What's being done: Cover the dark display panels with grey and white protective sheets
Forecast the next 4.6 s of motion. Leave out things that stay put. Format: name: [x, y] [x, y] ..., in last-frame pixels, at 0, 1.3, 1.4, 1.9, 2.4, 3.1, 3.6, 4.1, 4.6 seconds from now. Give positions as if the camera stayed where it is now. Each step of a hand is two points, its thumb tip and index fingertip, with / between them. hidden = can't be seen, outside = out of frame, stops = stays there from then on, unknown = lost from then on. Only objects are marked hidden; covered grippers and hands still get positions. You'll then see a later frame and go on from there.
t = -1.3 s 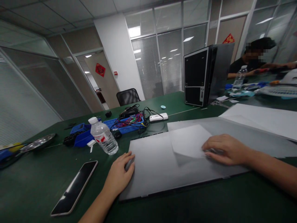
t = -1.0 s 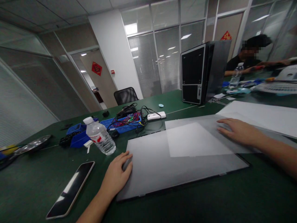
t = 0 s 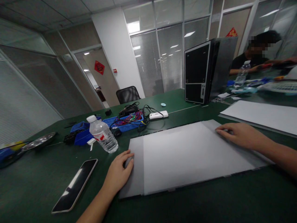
translucent grey protective sheet: [193, 155] [176, 158] [175, 158] [176, 158] [176, 158] [176, 158] [176, 158] [176, 158] hidden
white protective sheet: [262, 115] [262, 115] [262, 115] [262, 116] [264, 124] [225, 132] [200, 143] [176, 156] [177, 157]
left hand: [132, 159]/[134, 155] [125, 163]/[133, 155] [126, 162]/[133, 155] [129, 161]/[134, 154] [130, 161]/[134, 153] [130, 160]/[135, 153] [132, 160]/[134, 153] stops
right hand: [218, 131]/[216, 131] [213, 138]/[208, 136] [216, 134]/[210, 130] [243, 123]/[250, 122] [228, 125]/[226, 124] [221, 129]/[220, 120] [211, 138]/[208, 131] [211, 136]/[206, 133] [211, 138]/[207, 138]

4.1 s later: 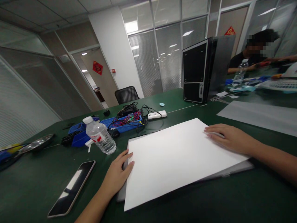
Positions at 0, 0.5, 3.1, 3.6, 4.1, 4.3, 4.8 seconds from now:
translucent grey protective sheet: [261, 116] [261, 116] [211, 152] [205, 150] [199, 157] [195, 161] [188, 156]
right hand: [209, 137]/[204, 133] [209, 138]/[206, 138] [232, 123]/[225, 116] [218, 137]/[218, 135] [211, 141]/[207, 137] [220, 133]/[222, 131] [215, 133]/[218, 130]

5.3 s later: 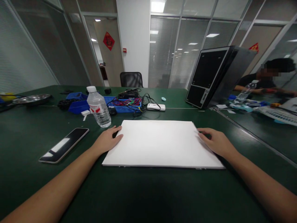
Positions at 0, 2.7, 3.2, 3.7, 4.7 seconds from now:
white protective sheet: [160, 142] [160, 142] [160, 142] [160, 142] [163, 136]
translucent grey protective sheet: [161, 143] [156, 148] [156, 148] [156, 148] [160, 135]

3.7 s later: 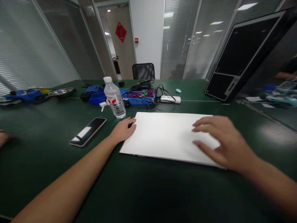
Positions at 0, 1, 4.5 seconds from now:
white protective sheet: [176, 136] [183, 128] hidden
translucent grey protective sheet: [176, 136] [184, 126] hidden
right hand: [192, 154]/[187, 137] [201, 165]/[185, 155] outside

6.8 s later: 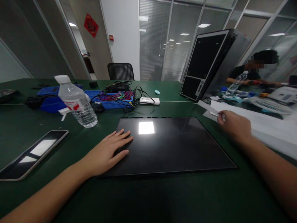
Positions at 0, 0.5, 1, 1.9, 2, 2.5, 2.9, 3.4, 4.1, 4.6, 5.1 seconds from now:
translucent grey protective sheet: hidden hidden hidden hidden hidden hidden [265, 121] [265, 121] [265, 121] [268, 127] [270, 129]
white protective sheet: [258, 123] [258, 123] [258, 123] [257, 121] [259, 120] [260, 124] [202, 132] [165, 145] [166, 147] stops
translucent grey protective sheet: [255, 128] [184, 133] [164, 144] [159, 145] [159, 145] [159, 145] [159, 145] [159, 145] hidden hidden hidden
left hand: [128, 152]/[134, 139] [124, 149]/[130, 139] [108, 131]/[115, 126] [118, 144]/[118, 131] [117, 144]/[119, 131] [117, 143]/[117, 128] [118, 146]/[122, 133] [122, 144]/[123, 131] [124, 150]/[125, 133] [123, 148]/[124, 133] [122, 146]/[125, 135]
right hand: [220, 117]/[221, 115] [168, 145]/[165, 144] [158, 179]/[147, 173] [210, 117]/[214, 108] [214, 118]/[220, 112] [219, 115]/[221, 119] [170, 150]/[170, 148] [186, 139]/[183, 140] [211, 122]/[208, 119] [225, 123]/[223, 120] [218, 123]/[219, 120]

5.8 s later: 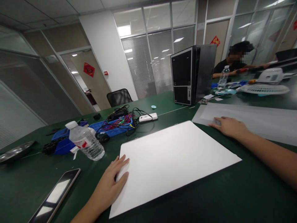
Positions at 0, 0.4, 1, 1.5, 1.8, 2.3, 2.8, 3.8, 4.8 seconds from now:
translucent grey protective sheet: [251, 121] [252, 120] [194, 140] [191, 146] [172, 161] [167, 162] stops
translucent grey protective sheet: hidden hidden [249, 117] [249, 117] [249, 117] [249, 117] [249, 117] [252, 119] [220, 136]
right hand: [209, 123]/[215, 119] [215, 119]/[218, 118] [194, 150]/[184, 141] [199, 131]/[196, 131] [196, 139]/[190, 138] [194, 140]/[190, 140] [193, 144]/[189, 144] [215, 122]/[220, 119] [197, 143]/[193, 144]

